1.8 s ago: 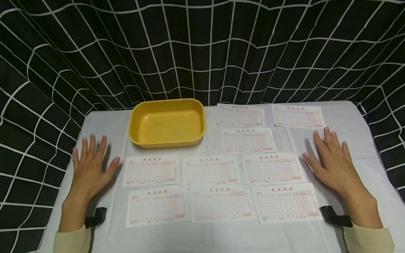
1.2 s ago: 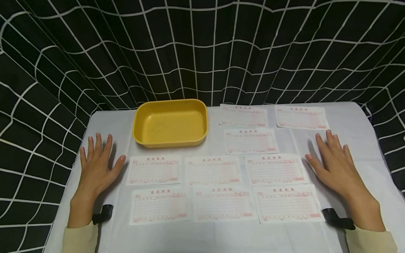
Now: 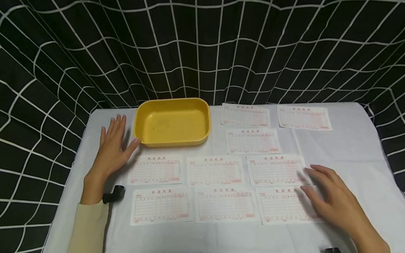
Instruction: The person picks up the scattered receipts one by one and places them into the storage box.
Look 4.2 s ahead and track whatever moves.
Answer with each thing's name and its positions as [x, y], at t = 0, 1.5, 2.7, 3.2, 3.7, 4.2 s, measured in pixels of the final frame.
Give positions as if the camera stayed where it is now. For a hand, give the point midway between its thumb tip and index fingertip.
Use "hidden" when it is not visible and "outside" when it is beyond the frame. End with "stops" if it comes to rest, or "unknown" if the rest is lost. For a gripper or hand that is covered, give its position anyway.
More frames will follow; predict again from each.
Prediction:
white receipt with red print: [289, 204] [289, 204] [293, 202] [293, 202] [297, 187] [277, 156]
left hand: [148, 128] [161, 120] stops
right hand: [303, 174] [304, 191] [313, 193] [318, 191] [324, 180] [306, 155]

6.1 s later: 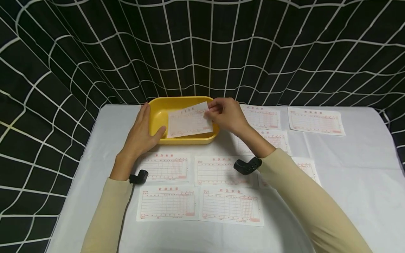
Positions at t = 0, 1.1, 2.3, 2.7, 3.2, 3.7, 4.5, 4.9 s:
white receipt with red print: [190, 120] [175, 131] stops
white receipt with red print: [301, 171] [301, 171] [301, 171] [301, 171] [301, 171] [301, 171] [290, 174] [291, 175]
right hand: [216, 112] [253, 133] [287, 157] [294, 160] [300, 163] [301, 162] [307, 167] [311, 171]

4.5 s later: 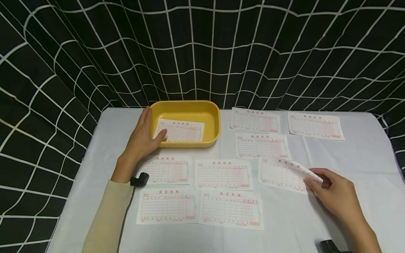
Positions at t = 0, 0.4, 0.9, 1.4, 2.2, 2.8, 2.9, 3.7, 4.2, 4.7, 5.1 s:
white receipt with red print: [289, 175] [291, 175] [290, 174] [290, 170] [279, 144] [245, 129] [240, 127] [203, 125] [195, 126] [191, 129] [182, 131]
right hand: [307, 171] [311, 175] [314, 172] [315, 165] [308, 144] [274, 129] [268, 126] [231, 119] [221, 118] [223, 116] [236, 118]

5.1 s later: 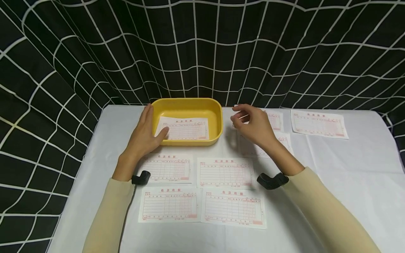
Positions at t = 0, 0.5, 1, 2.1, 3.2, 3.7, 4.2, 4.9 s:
white receipt with red print: [226, 173] [226, 173] [226, 173] [226, 173] [226, 174] [228, 165] [230, 162] [232, 154]
right hand: [239, 116] [245, 133] [250, 147] [248, 165] [249, 167] [253, 168] [259, 163] [262, 151]

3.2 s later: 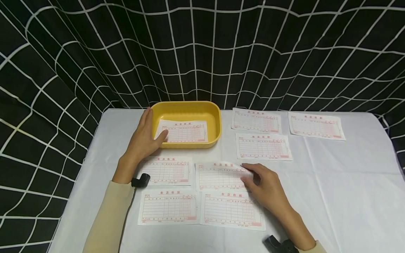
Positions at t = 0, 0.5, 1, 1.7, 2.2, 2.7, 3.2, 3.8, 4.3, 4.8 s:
white receipt with red print: [225, 176] [227, 167] [229, 164] [230, 155] [218, 139] [206, 127] [194, 122] [183, 123] [180, 124] [182, 130]
right hand: [248, 168] [251, 169] [257, 165] [260, 153] [251, 136] [238, 123] [223, 117] [211, 115] [202, 116] [207, 113]

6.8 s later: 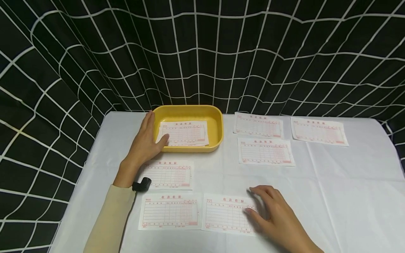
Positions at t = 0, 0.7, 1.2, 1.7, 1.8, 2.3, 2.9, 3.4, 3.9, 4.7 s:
white receipt with red print: [234, 214] [234, 214] [234, 214] [233, 216] [233, 215] [237, 206] [241, 196] [240, 190] [237, 165] [201, 129]
right hand: [252, 193] [254, 205] [255, 205] [257, 206] [258, 207] [261, 204] [268, 189] [271, 178] [268, 158] [232, 122]

